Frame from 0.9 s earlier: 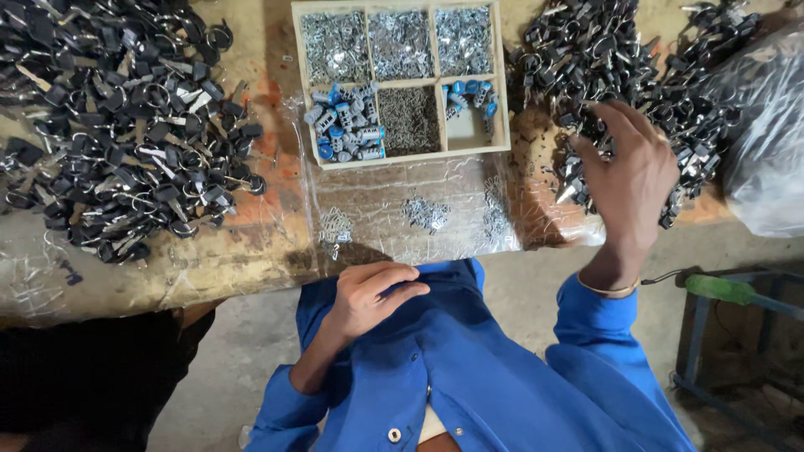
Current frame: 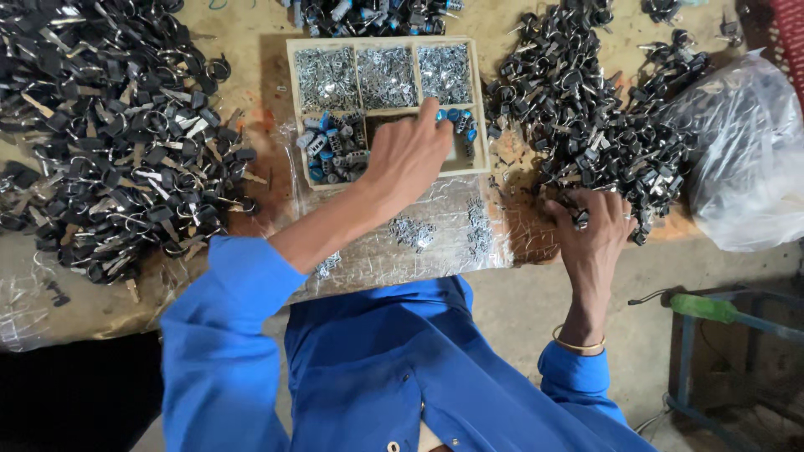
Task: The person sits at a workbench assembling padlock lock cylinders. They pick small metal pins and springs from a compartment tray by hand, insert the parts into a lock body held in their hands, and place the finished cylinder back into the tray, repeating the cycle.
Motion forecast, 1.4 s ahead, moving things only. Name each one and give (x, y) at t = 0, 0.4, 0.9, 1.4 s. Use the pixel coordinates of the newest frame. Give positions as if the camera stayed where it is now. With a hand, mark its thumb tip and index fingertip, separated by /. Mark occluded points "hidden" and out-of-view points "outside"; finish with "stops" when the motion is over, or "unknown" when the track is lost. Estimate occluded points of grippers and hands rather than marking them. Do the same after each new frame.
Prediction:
blue-capped lock cylinder: (446, 119) (436, 131) (424, 145) (355, 161)
black-headed keys on a ring: hidden hidden (587, 196) (554, 198)
left hand: (430, 141)/(429, 134) (417, 130)/(427, 128) (433, 154)/(422, 139) (368, 166)/(365, 146)
right hand: (553, 204)/(572, 198) (560, 198)/(564, 183) (586, 193)/(601, 170) (544, 183)/(553, 191)

